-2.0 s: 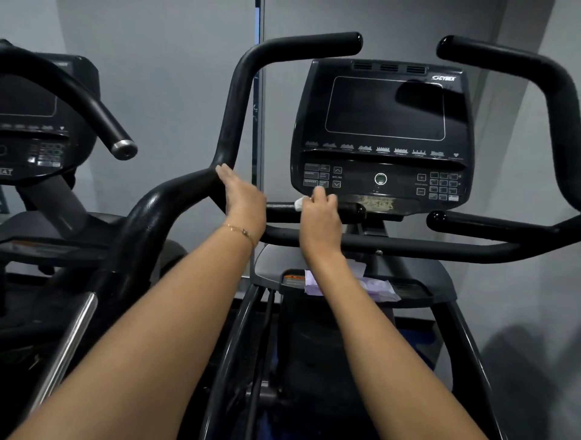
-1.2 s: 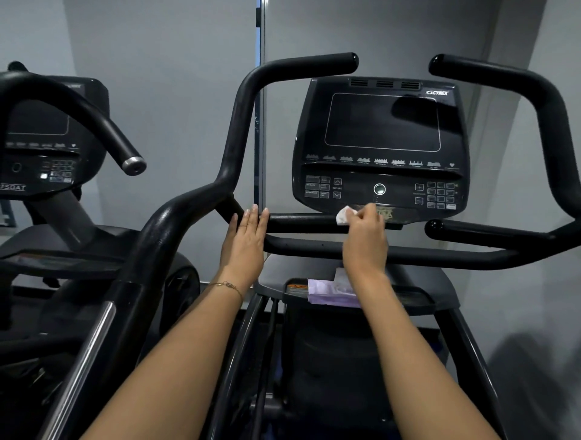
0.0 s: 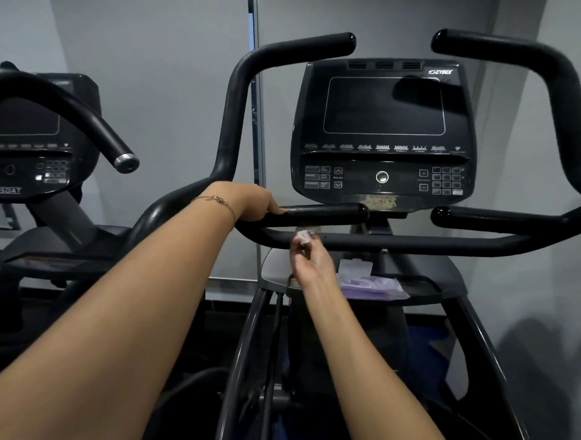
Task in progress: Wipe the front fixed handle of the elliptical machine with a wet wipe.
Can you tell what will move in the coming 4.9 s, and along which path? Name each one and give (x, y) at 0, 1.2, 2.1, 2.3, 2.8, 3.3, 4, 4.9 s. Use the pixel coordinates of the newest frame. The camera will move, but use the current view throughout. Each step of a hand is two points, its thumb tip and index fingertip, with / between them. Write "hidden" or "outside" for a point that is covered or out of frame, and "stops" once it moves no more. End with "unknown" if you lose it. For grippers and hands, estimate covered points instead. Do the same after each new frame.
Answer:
white wet wipe: (304, 238) (339, 239) (279, 211) (302, 211) (290, 208) (282, 210) (173, 245) (135, 230)
left hand: (264, 206)/(288, 212) (263, 207)/(286, 208) (245, 240)/(255, 196) (245, 243)/(256, 198) (252, 239)/(256, 196) (248, 241)/(257, 198) (133, 281)/(89, 233) (113, 304)/(101, 293)
right hand: (298, 234)/(307, 233) (331, 248)/(329, 236) (292, 211)/(288, 198) (320, 213)/(313, 197) (307, 206)/(302, 200) (296, 209)/(293, 202) (193, 253)/(172, 223) (151, 238)/(131, 227)

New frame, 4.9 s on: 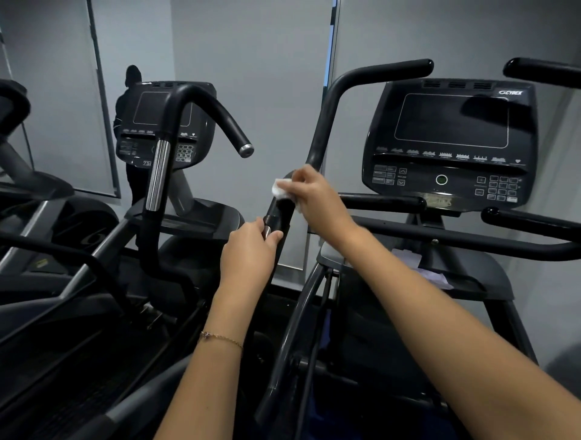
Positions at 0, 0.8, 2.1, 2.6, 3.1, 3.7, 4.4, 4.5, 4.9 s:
white wet wipe: (281, 189) (276, 216) (243, 287) (234, 203) (255, 255) (265, 254) (272, 241) (274, 234) (266, 255)
left hand: (275, 224)/(261, 221) (255, 300)/(263, 283) (216, 293)/(227, 278) (234, 196)/(225, 213) (264, 263)/(267, 242) (262, 250)/(258, 229) (276, 241)/(252, 232) (282, 230)/(256, 224) (273, 254)/(250, 244)
right hand: (291, 194)/(278, 187) (285, 220)/(273, 208) (257, 288)/(247, 270) (310, 205)/(276, 180) (320, 211)/(274, 180) (321, 213)/(275, 179) (318, 214)/(276, 178) (318, 214)/(276, 178) (326, 224)/(289, 189)

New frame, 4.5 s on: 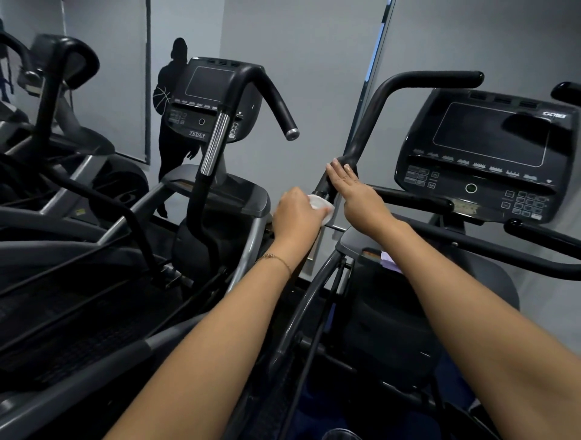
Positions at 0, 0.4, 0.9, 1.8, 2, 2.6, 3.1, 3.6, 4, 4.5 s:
white wet wipe: (321, 207) (313, 223) (327, 195) (304, 238) (296, 255) (315, 201) (312, 204) (315, 200) (284, 260) (316, 215)
left hand: (330, 204)/(306, 197) (319, 223)/(300, 213) (331, 193)/(312, 191) (312, 236)/(288, 227) (303, 254)/(279, 242) (325, 197)/(311, 199) (321, 203)/(308, 209) (325, 198)/(312, 203) (294, 261)/(285, 270) (310, 222)/(313, 227)
right hand: (359, 198)/(328, 160) (365, 207)/(337, 172) (362, 211)/(334, 173) (360, 211)/(334, 174) (359, 210)/(334, 174) stops

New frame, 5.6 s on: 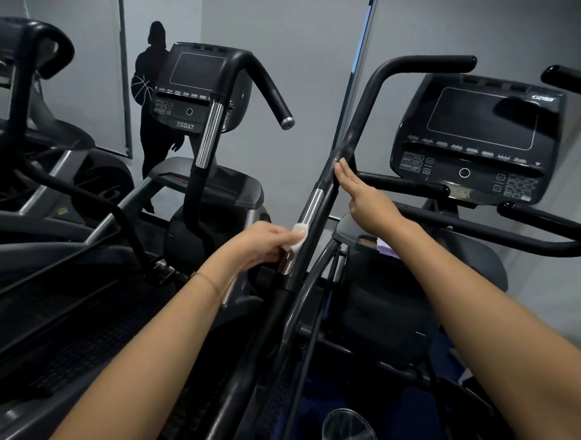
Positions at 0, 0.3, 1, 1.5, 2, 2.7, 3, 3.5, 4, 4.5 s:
white wet wipe: (298, 235) (304, 229) (287, 243) (277, 270) (278, 299) (301, 262) (321, 186) (318, 186) (294, 230) (296, 154)
left hand: (304, 234)/(303, 247) (313, 225)/(303, 237) (295, 230)/(303, 226) (281, 256)/(282, 252) (277, 259)/(286, 255) (283, 258)/(288, 255) (284, 259)/(289, 255) (290, 275)/(290, 257) (295, 223)/(299, 227) (296, 148)/(293, 155)
right hand: (359, 201)/(336, 161) (358, 195)/(330, 164) (291, 253)/(294, 229) (280, 282)/(285, 261) (294, 288)/(283, 280) (312, 263)/(302, 252) (324, 183)/(322, 181) (327, 188)/(323, 180) (300, 230)/(299, 205) (371, 166)/(353, 145)

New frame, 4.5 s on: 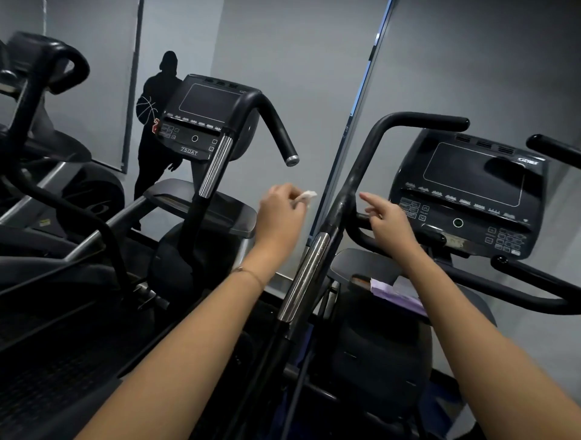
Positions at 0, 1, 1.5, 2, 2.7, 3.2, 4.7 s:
white wet wipe: (305, 197) (344, 211) (341, 214) (324, 249) (339, 237) (336, 240) (304, 269)
left hand: (306, 192)/(302, 198) (343, 212)/(324, 208) (343, 221)/(338, 228) (328, 246)/(307, 253) (331, 240)/(325, 241) (332, 241)/(317, 227) (315, 269)/(291, 278)
right hand: (376, 214)/(359, 192) (373, 222)/(348, 196) (366, 226)/(345, 197) (368, 235)/(345, 199) (369, 235)/(345, 198) (363, 232)/(340, 201) (359, 246)/(337, 205)

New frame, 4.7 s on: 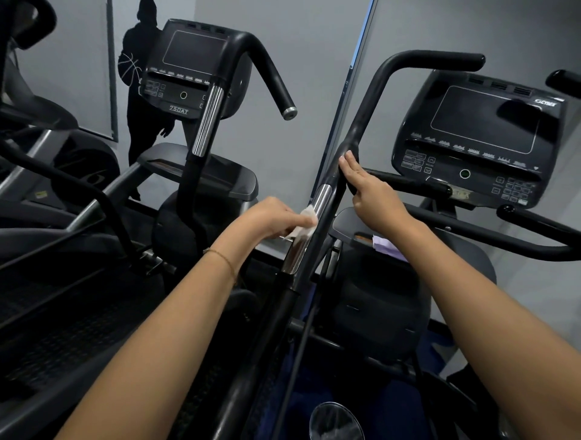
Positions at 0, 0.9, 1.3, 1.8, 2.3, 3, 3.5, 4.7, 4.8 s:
white wet wipe: (306, 222) (302, 239) (297, 222) (319, 224) (320, 209) (296, 255) (299, 222) (330, 186) (311, 237)
left hand: (317, 222)/(294, 232) (312, 239)/(298, 250) (309, 217)/(299, 215) (299, 243)/(302, 223) (297, 258)/(296, 238) (301, 280)/(287, 240) (302, 276)/(268, 221) stops
right hand: (362, 197)/(339, 156) (361, 198)/(340, 155) (331, 184)/(326, 168) (328, 221)/(323, 206) (327, 222)/(319, 213) (306, 275)/(292, 262) (326, 235)/(304, 232) (320, 203)/(332, 198) (305, 261)/(310, 249)

